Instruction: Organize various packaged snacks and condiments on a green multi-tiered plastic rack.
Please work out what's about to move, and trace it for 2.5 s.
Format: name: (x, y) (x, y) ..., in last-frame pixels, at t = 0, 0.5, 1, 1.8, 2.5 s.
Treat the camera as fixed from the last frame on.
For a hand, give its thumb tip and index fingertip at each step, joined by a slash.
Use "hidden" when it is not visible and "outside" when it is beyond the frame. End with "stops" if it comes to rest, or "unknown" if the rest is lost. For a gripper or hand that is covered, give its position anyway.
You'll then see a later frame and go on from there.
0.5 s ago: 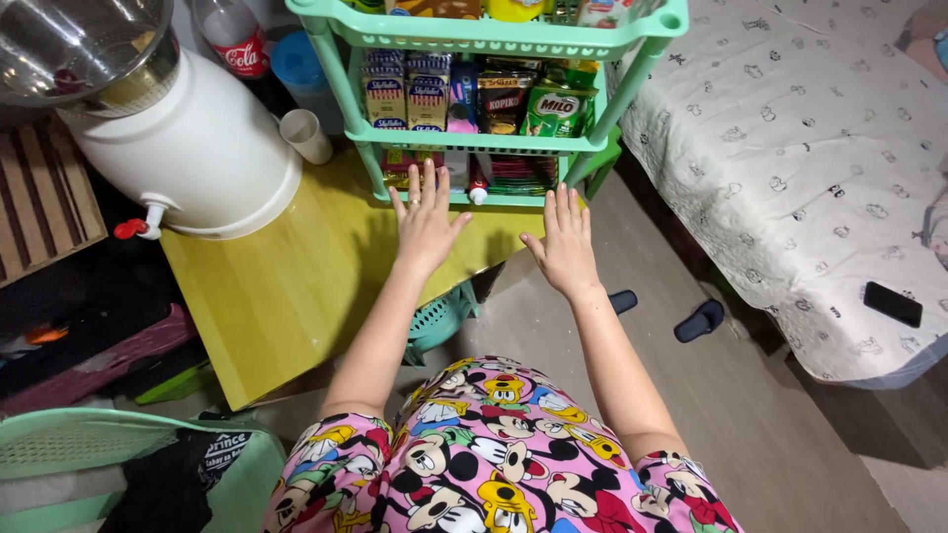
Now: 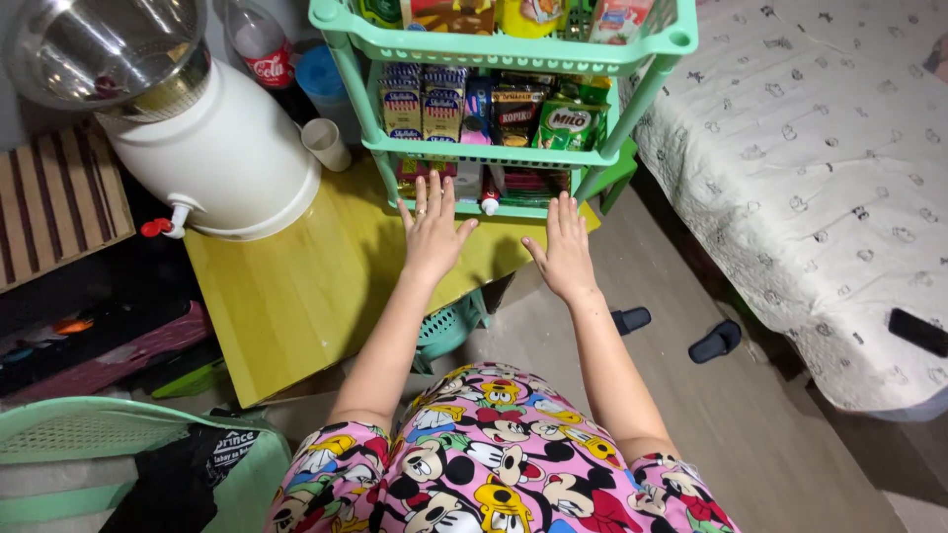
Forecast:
left hand: (474, 222)/(445, 177) (475, 227)/(447, 182) (479, 232)/(453, 186) (446, 383)/(440, 384) (413, 387)/(414, 392)
right hand: (525, 240)/(556, 198) (522, 239)/(553, 198) (517, 242)/(544, 198) (552, 407)/(560, 396) (546, 414)/(552, 416)

